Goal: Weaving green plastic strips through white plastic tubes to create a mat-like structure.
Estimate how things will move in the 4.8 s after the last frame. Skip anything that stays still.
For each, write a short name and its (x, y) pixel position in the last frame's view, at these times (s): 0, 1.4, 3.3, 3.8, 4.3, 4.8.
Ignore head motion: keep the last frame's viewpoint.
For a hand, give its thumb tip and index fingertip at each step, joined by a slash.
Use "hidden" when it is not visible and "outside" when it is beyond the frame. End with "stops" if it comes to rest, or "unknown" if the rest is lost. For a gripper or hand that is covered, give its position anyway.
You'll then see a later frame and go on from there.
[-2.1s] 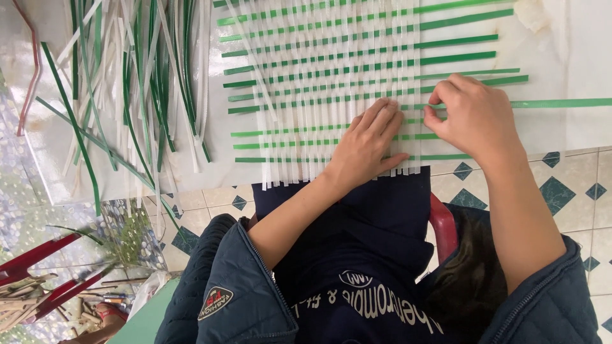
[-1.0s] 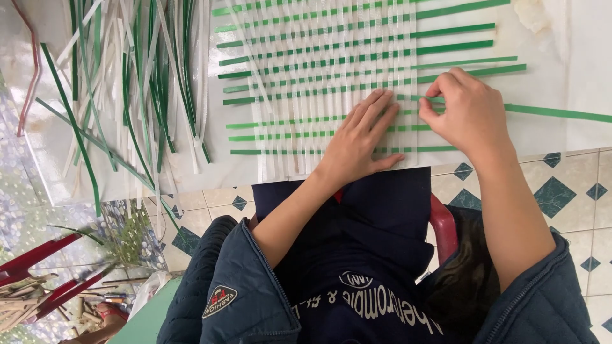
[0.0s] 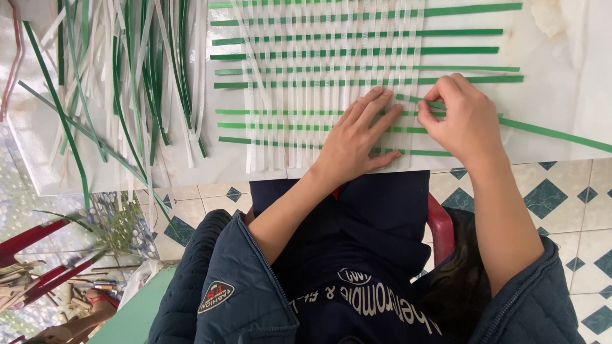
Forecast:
long green plastic strip: (521, 125) (570, 152) hidden hidden outside (567, 162)
long light green plastic strip: (346, 113) (346, 113) hidden hidden hidden (562, 41)
left hand: (402, 152)/(401, 108) (416, 139)/(405, 100) (422, 137)/(423, 97) (425, 139)/(424, 98) (422, 138)/(420, 98) (424, 142)/(401, 84)
right hand: (426, 103)/(435, 104) (463, 121)/(471, 107) unknown

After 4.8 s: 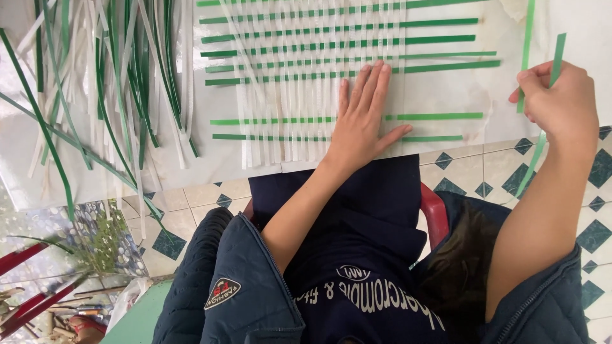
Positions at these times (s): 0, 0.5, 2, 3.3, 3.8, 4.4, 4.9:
long green plastic strip: (543, 136) (519, 138) (496, 125) (490, 113) (451, 117) (454, 112) (459, 110)
long light green plastic strip: (529, 24) (511, 22) stops
light green plastic strip: (335, 119) (335, 119) (343, 119) (345, 93) stops
left hand: (413, 125)/(388, 70) (263, 119)/(253, 83) (233, 128)/(247, 73) (224, 97)/(247, 75) (303, 99)/(306, 64) (296, 92)/(306, 76) (309, 140)/(309, 72)
right hand: (529, 75)/(527, 84) (428, 121)/(429, 103) (409, 123)/(417, 72) (411, 91)/(414, 71) (371, 94)/(374, 66) (368, 90)/(378, 76) (366, 133)/(379, 84)

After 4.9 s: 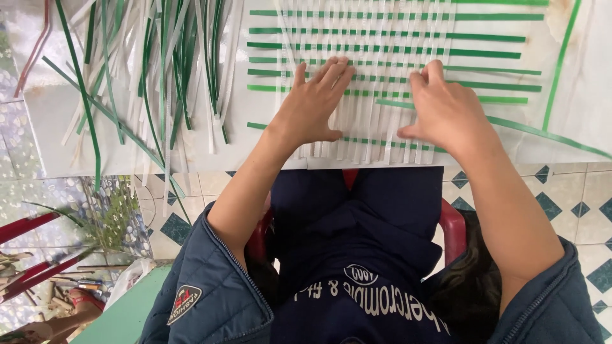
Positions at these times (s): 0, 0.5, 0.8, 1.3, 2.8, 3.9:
long green plastic strip: (499, 122) (502, 130) (504, 128) (500, 125) (495, 124) (579, 214)
dark green plastic strip: (368, 141) (371, 143) (372, 134) (372, 126) (377, 108) (380, 104)
left hand: (339, 136)/(351, 69) (325, 139)/(354, 75) (328, 133)/(355, 73) (324, 121)/(354, 73) (320, 96)/(348, 75) (366, 111)/(373, 79)
right hand: (398, 135)/(419, 88) (401, 152)/(417, 81) (402, 141)/(418, 88) (404, 130)/(420, 95) (416, 110)/(423, 102) (497, 164)/(495, 156)

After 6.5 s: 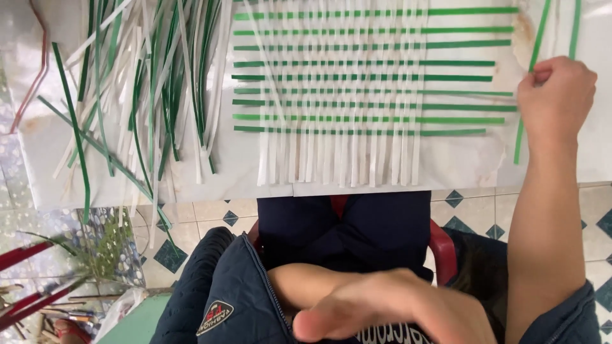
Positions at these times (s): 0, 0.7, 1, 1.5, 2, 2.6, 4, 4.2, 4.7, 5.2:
long light green plastic strip: (535, 48) (538, 39) (533, 39) (518, 33) (596, 41) (396, 21) (391, 27) (395, 26) (289, 173) (453, 167)
left hand: outside/(473, 319) (378, 173)/(375, 153) (363, 167)/(359, 147) (372, 175)/(366, 147) (347, 137)/(339, 111) (268, 97)/(259, 75) (234, 130)/(204, 105) (247, 125)/(228, 103) (236, 168)/(271, 126) (313, 154)/(343, 160)
right hand: (532, 75)/(535, 69) (526, 90)/(536, 82) (524, 94)/(539, 84) (522, 94)/(533, 87) (535, 128)/(524, 125) (391, 119)/(380, 129) (388, 123)/(378, 127) (393, 122)/(382, 120) (415, 190)/(399, 180) (492, 220)/(481, 220)

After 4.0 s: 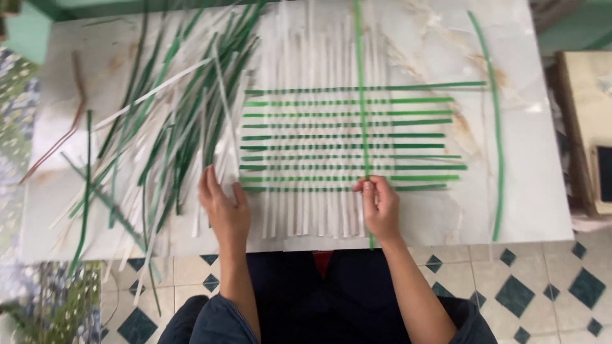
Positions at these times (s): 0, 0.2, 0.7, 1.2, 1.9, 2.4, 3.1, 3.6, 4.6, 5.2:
long light green plastic strip: (363, 110) (366, 109) (288, 223) (418, 215) (507, 223) (506, 208) (507, 212) (508, 214) (506, 224) (504, 224)
left hand: (236, 188)/(212, 167) (249, 184)/(234, 165) (246, 219)/(273, 184) (308, 207)/(333, 211) (396, 234)/(396, 215) (394, 238)/(398, 214) (394, 228)/(387, 208) (390, 225)/(387, 210) (382, 234)/(383, 216) (386, 234)/(382, 218)
right hand: (368, 180)/(359, 184) (371, 180)/(362, 178) (393, 236)/(380, 227) (456, 258)/(450, 260) (494, 213)/(478, 214) (476, 198)/(472, 200) (461, 203)/(467, 204) (456, 207)/(473, 207) (457, 215)/(472, 215) (449, 213)/(465, 215)

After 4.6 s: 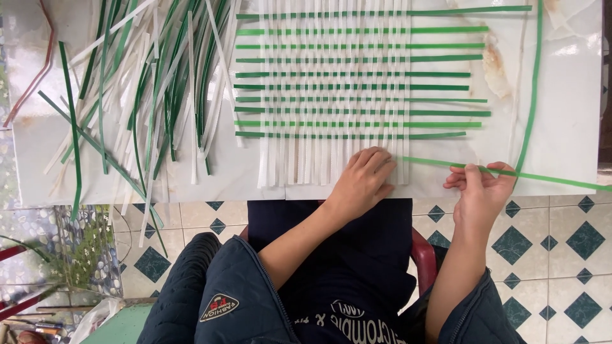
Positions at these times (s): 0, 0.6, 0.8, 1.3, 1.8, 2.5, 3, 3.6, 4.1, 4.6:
long light green plastic strip: (526, 175) (525, 175) (526, 175) (524, 172) (522, 175) (516, 170) (514, 177) (511, 175) stops
left hand: (390, 185)/(393, 166) (394, 185)/(391, 168) (381, 180)/(392, 165) (390, 178)/(386, 174) (379, 183)/(391, 160) (379, 180)/(381, 161) (388, 183)/(379, 155) (370, 183)/(375, 157) (369, 185)/(372, 165) (372, 175)/(374, 164)
right hand: (472, 165)/(489, 166) (465, 164)/(483, 165) (466, 163)/(485, 164) (462, 162)/(479, 163) (454, 163)/(474, 159) (456, 163)/(476, 160) (446, 166)/(466, 164) stops

